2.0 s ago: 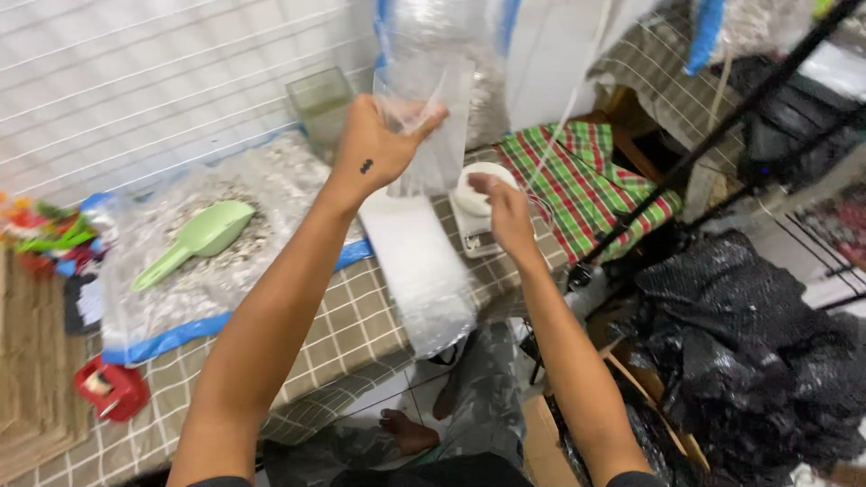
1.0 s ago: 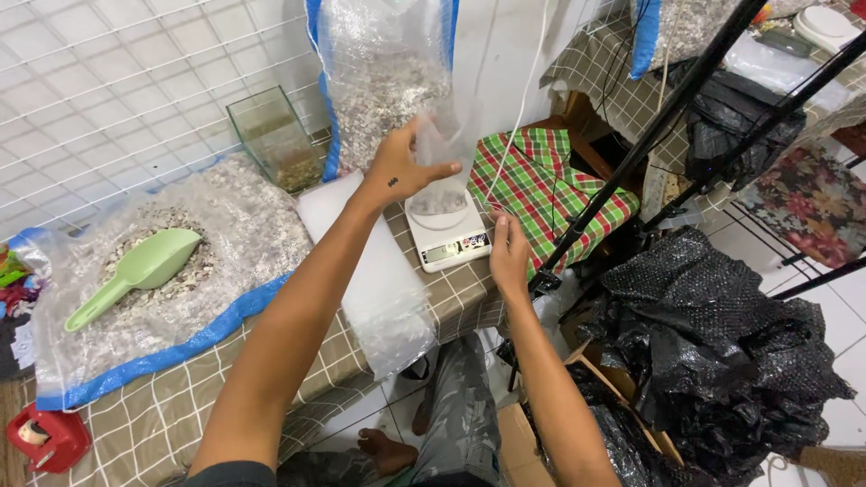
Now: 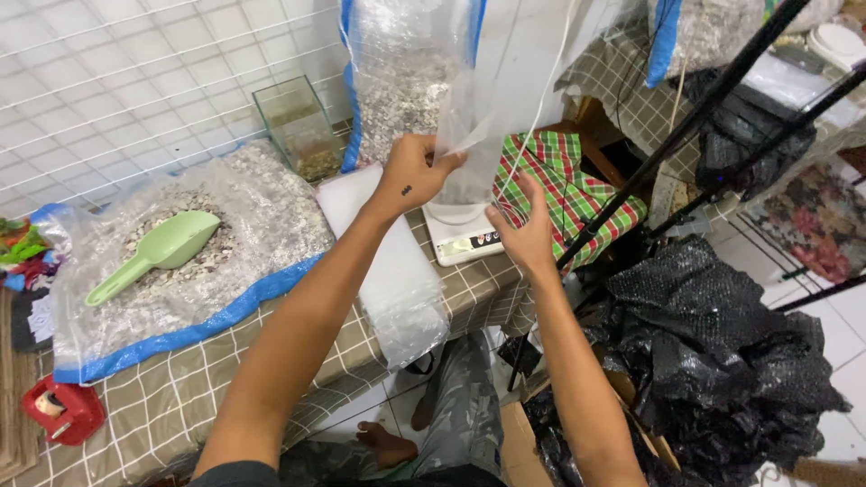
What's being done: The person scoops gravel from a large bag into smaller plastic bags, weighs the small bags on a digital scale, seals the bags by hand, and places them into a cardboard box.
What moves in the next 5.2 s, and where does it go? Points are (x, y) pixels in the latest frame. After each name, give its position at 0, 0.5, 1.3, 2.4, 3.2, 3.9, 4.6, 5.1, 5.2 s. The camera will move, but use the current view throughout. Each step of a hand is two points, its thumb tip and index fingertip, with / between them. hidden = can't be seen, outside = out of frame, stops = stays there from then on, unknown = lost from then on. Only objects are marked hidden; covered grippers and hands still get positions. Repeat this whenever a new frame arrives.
small clear plastic bag of gravel: (463, 149) (271, 206) (149, 274) (134, 251) (197, 238) (380, 192) (461, 175) (458, 170) (455, 171)
left hand: (461, 150)/(452, 169) (285, 250)/(302, 265) (138, 276)/(156, 283) (88, 248)/(119, 260) (185, 259)/(189, 270) (378, 148)/(362, 159) (483, 135)/(471, 127) (446, 172)/(420, 113) (437, 181)/(409, 125)
right hand: (489, 207)/(521, 171) (304, 229)/(302, 231) (166, 262)/(186, 263) (144, 231)/(166, 232) (198, 275)/(197, 260) (392, 134)/(375, 121) (472, 161)/(478, 133) (464, 167)/(473, 141) (460, 161)/(467, 142)

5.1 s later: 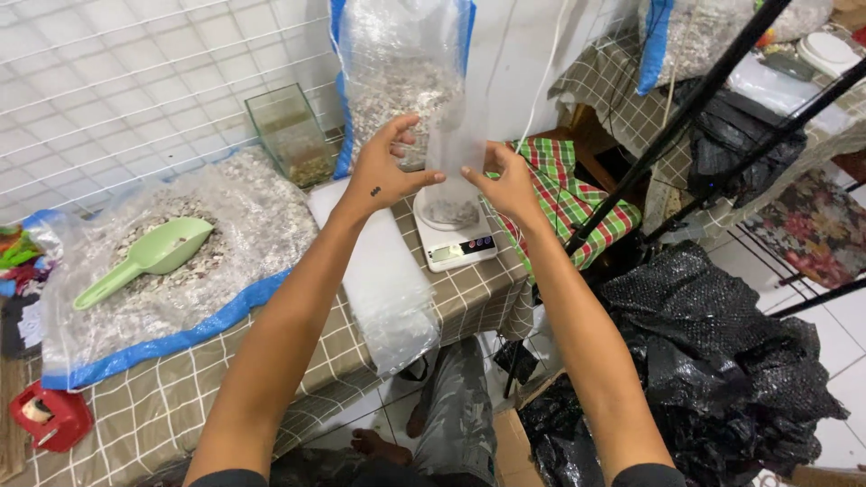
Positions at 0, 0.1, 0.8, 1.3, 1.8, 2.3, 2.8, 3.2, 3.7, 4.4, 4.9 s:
small clear plastic bag of gravel: (455, 173) (452, 174) (451, 171) (266, 239) (164, 360) (216, 373) (195, 355) (175, 383) (168, 371) (162, 324) (155, 306)
left hand: (443, 176)/(416, 117) (433, 185)/(406, 129) (343, 260)/(311, 208) (294, 358)/(258, 277) (188, 378)/(182, 358) (168, 373)/(173, 367) (148, 360)/(158, 359) (152, 352)/(158, 353) (117, 363)/(140, 360) (229, 397)/(227, 372) (143, 370)/(178, 409)
right hand: (461, 170)/(470, 145) (457, 164)/(463, 145) (446, 174)/(458, 143) (251, 239)/(252, 240) (116, 344)/(119, 382) (211, 322)/(223, 360) (222, 305)/(208, 330) (141, 369)/(127, 354) (143, 348)/(113, 279) (185, 309)/(174, 328) (230, 355)/(224, 355)

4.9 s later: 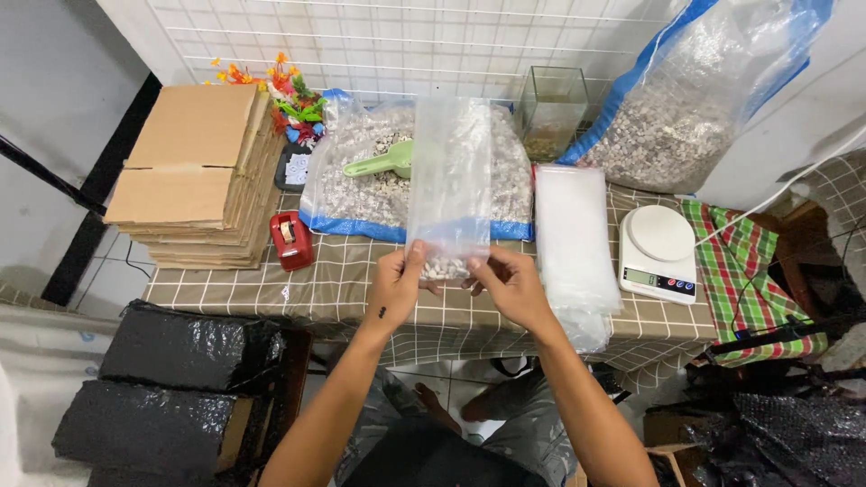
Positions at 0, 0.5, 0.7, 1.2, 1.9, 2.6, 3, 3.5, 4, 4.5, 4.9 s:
small clear plastic bag of gravel: (451, 196) (449, 200) (452, 201) (457, 276) (451, 259) (437, 284) (438, 281) (440, 275) (430, 260) (434, 265) (438, 268)
left hand: (430, 239)/(433, 281) (415, 238)/(437, 232) (413, 235)/(429, 216) (418, 255)/(414, 268) (435, 284)/(438, 231) (419, 311)/(437, 284) (426, 297)/(431, 276) (423, 280)/(429, 265) (442, 311)/(438, 273) (447, 313)/(434, 269) (443, 310)/(418, 265)
right hand: (471, 262)/(463, 260) (471, 256)/(467, 236) (477, 246)/(469, 232) (490, 243)/(486, 258) (475, 276)/(471, 235) (466, 305)/(449, 283) (463, 286)/(453, 273) (455, 264)/(447, 258) (441, 293)/(438, 271) (440, 300)/(438, 268) (461, 282)/(458, 253)

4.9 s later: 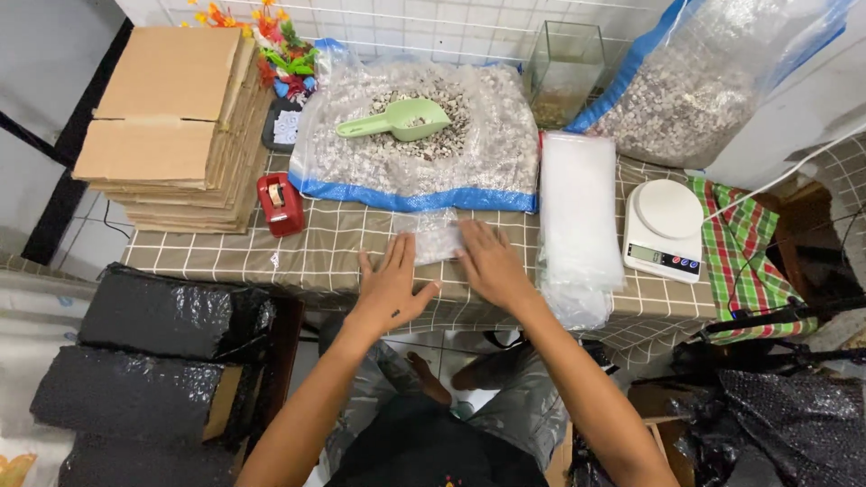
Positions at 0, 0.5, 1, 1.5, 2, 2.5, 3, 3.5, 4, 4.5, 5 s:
small clear plastic bag of gravel: (434, 241) (429, 242) (428, 244) (432, 253) (424, 251) (433, 246) (426, 249) (416, 248) (438, 248) stops
left hand: (439, 284)/(413, 237) (403, 221)/(400, 211) (401, 224)/(410, 221) (411, 267)/(410, 264) (410, 271)/(411, 258) (401, 236)/(406, 241) (425, 270)/(420, 233) (410, 273)/(397, 227) (400, 282)/(381, 243) (604, 413)/(604, 406) (579, 444)/(584, 425)
right hand: (458, 255)/(455, 226) (446, 216)/(438, 204) (436, 230)/(432, 209) (456, 263)/(453, 250) (450, 260)/(439, 244) (459, 231)/(449, 224) (432, 273)/(430, 234) (422, 272)/(418, 231) (422, 266)/(409, 232) (562, 408)/(564, 400) (583, 476)/(593, 469)

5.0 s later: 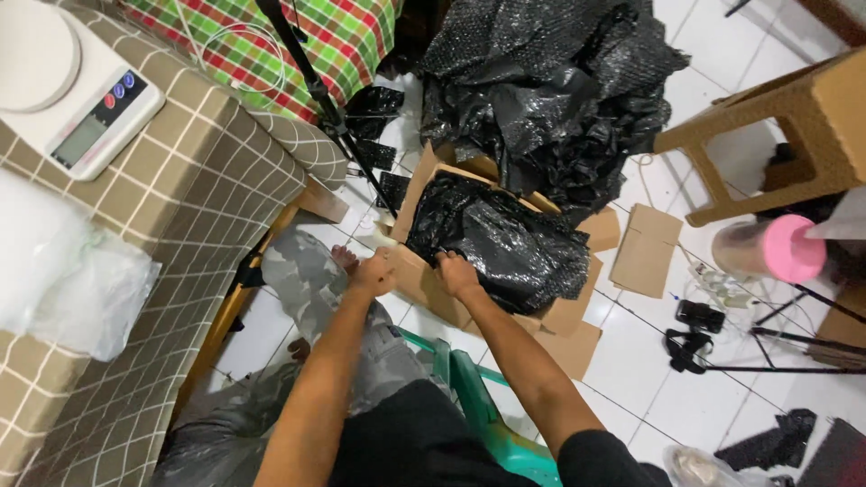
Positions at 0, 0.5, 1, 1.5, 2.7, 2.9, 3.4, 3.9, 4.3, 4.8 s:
black plastic carrier bag: (453, 230) (444, 213) (433, 216) (396, 231) outside outside outside outside (101, 466) (133, 459)
left hand: (397, 269)/(390, 249) (414, 253)/(414, 235) (408, 203)/(402, 219) (366, 217)/(373, 224) outside outside outside outside outside/(107, 485) outside
right hand: (433, 273)/(436, 256) (415, 226)/(417, 231) (458, 202)/(452, 213) (432, 211)/(436, 234) outside outside outside (61, 484)/outside outside (203, 405)/(198, 399)

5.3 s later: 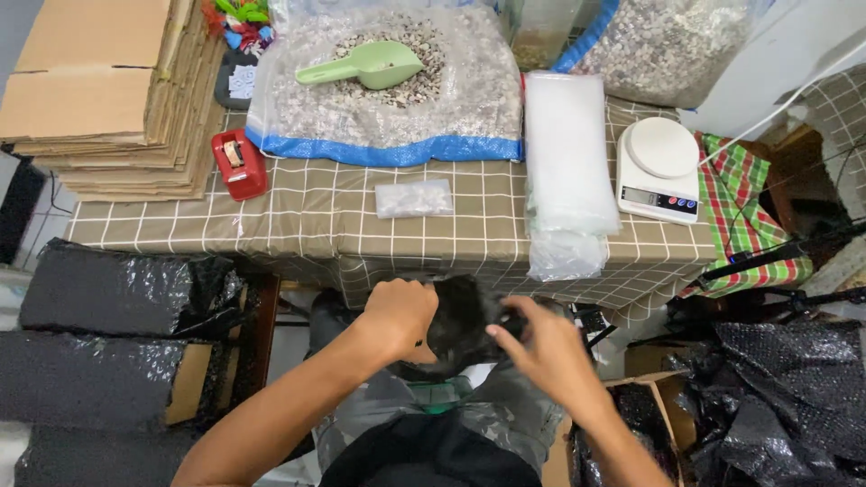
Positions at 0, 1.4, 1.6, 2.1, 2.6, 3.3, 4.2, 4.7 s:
small clear plastic bag of gravel: (413, 199) (408, 205) (374, 194) (391, 121) (431, 195) hidden hidden hidden
black plastic carrier bag: (460, 322) (502, 313) (469, 278) (378, 217) (432, 190) (472, 181) (440, 174) (453, 150)
left hand: (431, 357)/(415, 322) (407, 204)/(397, 203) (372, 190)/(367, 190) (365, 129)/(368, 114) (411, 187)/(410, 187) (432, 195)/(411, 191) (397, 215)/(326, 97) (406, 106)/(404, 123)
right hand: (492, 330)/(504, 301) (563, 246)/(567, 219) (512, 206)/(514, 180) (454, 159)/(463, 136) (477, 197)/(485, 179) (556, 168)/(568, 154) (466, 208)/(544, 121) (491, 128)/(500, 113)

